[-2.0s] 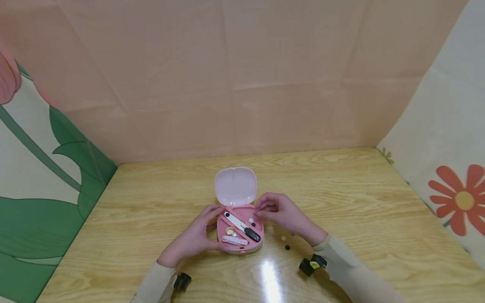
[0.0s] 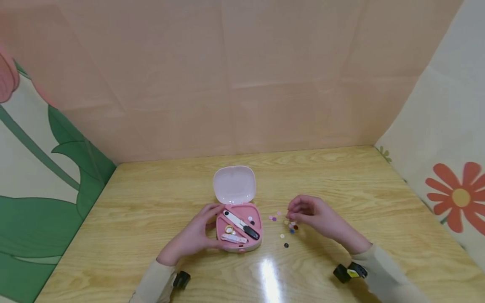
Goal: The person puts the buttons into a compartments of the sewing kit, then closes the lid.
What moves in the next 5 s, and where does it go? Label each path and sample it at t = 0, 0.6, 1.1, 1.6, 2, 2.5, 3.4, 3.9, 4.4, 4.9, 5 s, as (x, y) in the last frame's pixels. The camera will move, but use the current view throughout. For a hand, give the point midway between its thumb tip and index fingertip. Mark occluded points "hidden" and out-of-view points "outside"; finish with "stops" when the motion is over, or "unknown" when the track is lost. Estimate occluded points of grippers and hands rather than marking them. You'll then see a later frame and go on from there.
right hand: (298, 214) (305, 216) (305, 221) stops

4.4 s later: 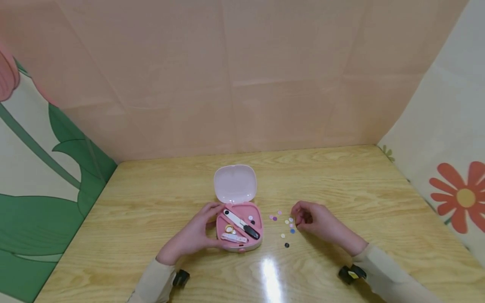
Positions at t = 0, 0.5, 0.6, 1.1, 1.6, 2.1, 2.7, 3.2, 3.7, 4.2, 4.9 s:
dark red button: (296, 224) (296, 224) (296, 224) (296, 224) (296, 222) (295, 219) (289, 214) (281, 212) (273, 211) (267, 212) (259, 212)
right hand: (305, 222) (305, 224) (306, 224) (305, 225) (305, 221) (305, 217) (298, 212) (290, 208) (282, 208) (275, 207) (267, 209)

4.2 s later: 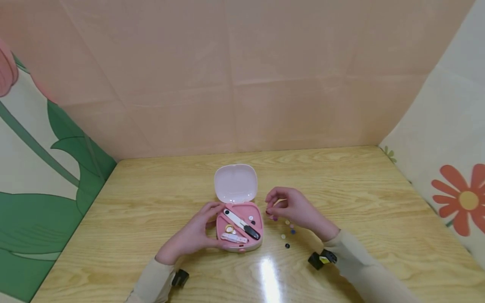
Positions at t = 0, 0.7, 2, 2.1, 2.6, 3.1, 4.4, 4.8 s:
dark red button: (268, 212) (259, 212) (255, 221) stops
right hand: (276, 207) (268, 209) (270, 209) (272, 208) (283, 207) (290, 207) (301, 213) (302, 213)

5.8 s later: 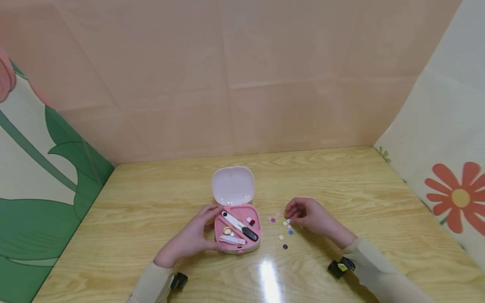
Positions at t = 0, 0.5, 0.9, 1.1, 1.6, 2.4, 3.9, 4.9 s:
pale pinkish-white button: (289, 221) (289, 221) (289, 222) (289, 222) (290, 221) (290, 218) (287, 215) (275, 212)
right hand: (298, 217) (298, 218) (298, 217) (297, 217) (297, 216) (298, 215) (296, 211) (284, 207)

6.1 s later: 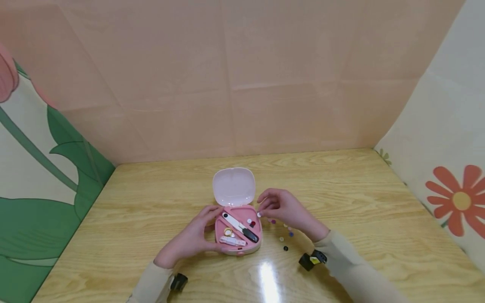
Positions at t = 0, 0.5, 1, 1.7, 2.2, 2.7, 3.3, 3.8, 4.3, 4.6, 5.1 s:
right hand: (268, 209) (264, 210) (264, 212) (266, 210) (273, 210) (283, 215) (291, 229) (295, 237) (295, 241) stops

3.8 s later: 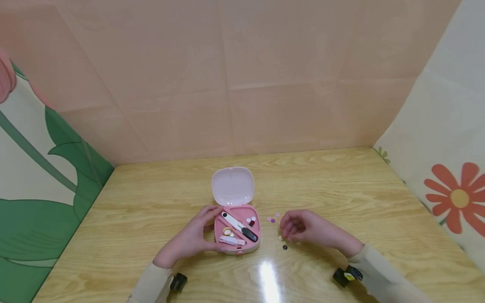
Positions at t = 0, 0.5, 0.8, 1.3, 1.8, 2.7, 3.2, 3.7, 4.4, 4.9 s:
black button: (285, 247) (285, 247) (285, 247) (285, 248) (284, 247) (287, 244) (288, 241) (288, 237) (283, 232) (276, 224)
right hand: (294, 236) (294, 240) (294, 242) (293, 243) (292, 244) (293, 241) (294, 239) (294, 235) (290, 226) (283, 218)

